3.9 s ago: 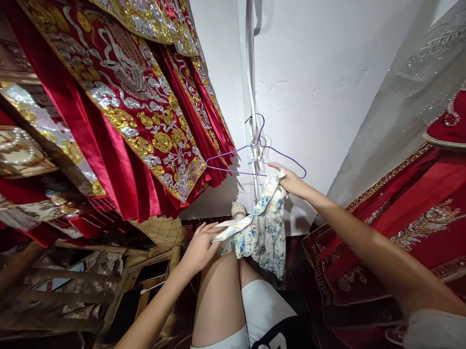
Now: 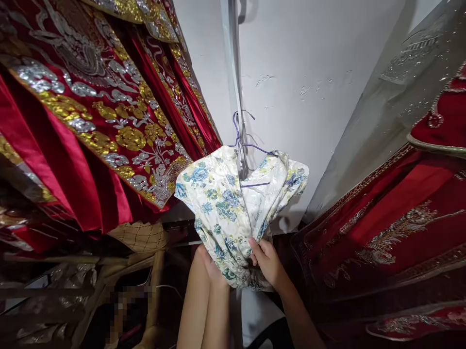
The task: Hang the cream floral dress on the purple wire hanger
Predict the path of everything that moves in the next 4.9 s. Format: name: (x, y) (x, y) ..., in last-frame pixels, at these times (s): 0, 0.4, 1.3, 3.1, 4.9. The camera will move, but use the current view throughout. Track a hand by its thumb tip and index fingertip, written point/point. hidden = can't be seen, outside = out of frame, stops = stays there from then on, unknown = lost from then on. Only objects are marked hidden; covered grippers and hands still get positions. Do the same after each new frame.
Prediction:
cream floral dress: (237, 211) (231, 206) (248, 204) (253, 242) (261, 205)
purple wire hanger: (248, 155) (248, 155) (248, 155) (248, 155) (238, 148)
left hand: (222, 240)/(230, 233) (236, 249)/(234, 233) (257, 247)/(259, 254) (252, 225)/(257, 207) (203, 156)/(200, 163)
right hand: (250, 239)/(253, 255) (248, 239)/(249, 251) (248, 197)/(248, 202) (250, 206)/(247, 223) (286, 167)/(283, 170)

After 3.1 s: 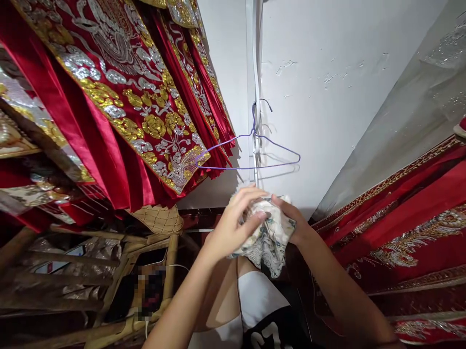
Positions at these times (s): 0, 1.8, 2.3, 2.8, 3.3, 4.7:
cream floral dress: (267, 231) (274, 197) (269, 202) (236, 259) (254, 201) (261, 192)
purple wire hanger: (253, 148) (253, 139) (255, 141) (192, 186) (275, 149) (260, 143)
left hand: (267, 214)/(273, 198) (219, 145)/(215, 152) (223, 152)/(223, 152) (196, 152)/(215, 164) (225, 182)/(244, 185) (262, 239)/(266, 241)
right hand: (265, 196)/(261, 213) (304, 159)/(300, 163) (322, 137)/(305, 140) (254, 221)/(240, 185) (290, 184)/(302, 149) (261, 221)/(267, 236)

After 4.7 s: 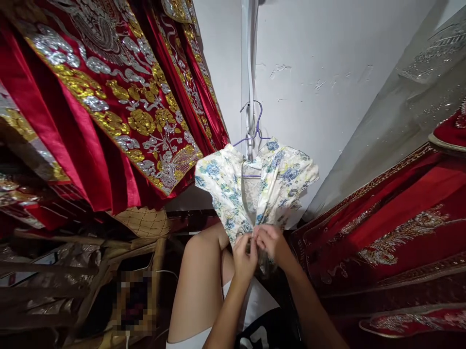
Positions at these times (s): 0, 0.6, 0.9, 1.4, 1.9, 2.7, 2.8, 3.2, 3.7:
cream floral dress: (253, 194) (257, 196) (246, 181) (262, 206) (256, 219) (234, 203) (236, 202) (239, 202) (240, 205)
purple wire hanger: (251, 145) (251, 145) (251, 145) (251, 145) (251, 145) (251, 145) (251, 145) (259, 152) (263, 155)
left hand: (253, 241)/(258, 243) (251, 166)/(253, 162) (186, 139)/(192, 145) (234, 191)/(232, 198) (245, 189)/(246, 174) (204, 201)/(201, 205) (204, 198)/(202, 202) (207, 179)/(206, 184) (200, 179)/(197, 182)
right hand: (253, 223)/(259, 238) (255, 162)/(255, 172) (248, 185)/(252, 194) (249, 225)/(257, 235) (252, 192)/(251, 201) (261, 174)/(255, 177) (266, 175)/(259, 168) (268, 175)/(273, 181) (273, 182)/(275, 186)

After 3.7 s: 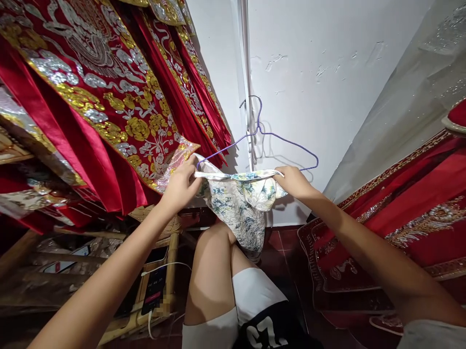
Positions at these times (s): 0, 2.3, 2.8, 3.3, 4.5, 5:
cream floral dress: (242, 202) hidden (251, 198) (250, 191) (257, 199) (248, 192)
purple wire hanger: (258, 152) hidden (251, 144) stops
right hand: (276, 178)/(277, 183) (294, 265)/(268, 217) (267, 226)/(262, 230) (256, 219)/(263, 235) (252, 158)/(254, 169) (258, 212)/(256, 221)

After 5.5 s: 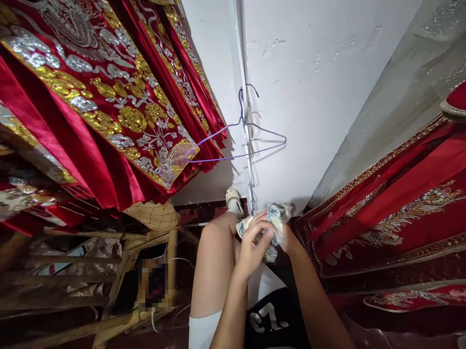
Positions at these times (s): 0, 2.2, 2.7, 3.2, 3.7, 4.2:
cream floral dress: (268, 223) (261, 193) (243, 236) (244, 186) (247, 188) (235, 186)
purple wire hanger: (240, 139) (240, 139) (193, 168) (262, 120) (242, 136) (242, 136)
left hand: (268, 229)/(271, 231) (184, 145)/(200, 151) (198, 141)/(207, 163) (208, 170)/(227, 172) (227, 202)/(225, 195) unknown
right hand: (269, 210)/(258, 215) (328, 125)/(300, 144) (250, 201)/(235, 167) (291, 157)/(298, 130) (265, 190)/(263, 170) (249, 216)/(251, 229)

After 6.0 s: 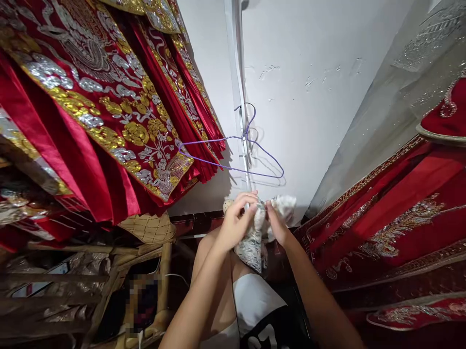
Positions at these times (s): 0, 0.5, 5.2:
cream floral dress: (256, 225) (256, 219) (232, 198)
left hand: (255, 204)/(257, 207) (238, 226)/(233, 229) (235, 242)/(231, 227)
right hand: (264, 200)/(254, 214) (255, 180)/(249, 169) unknown

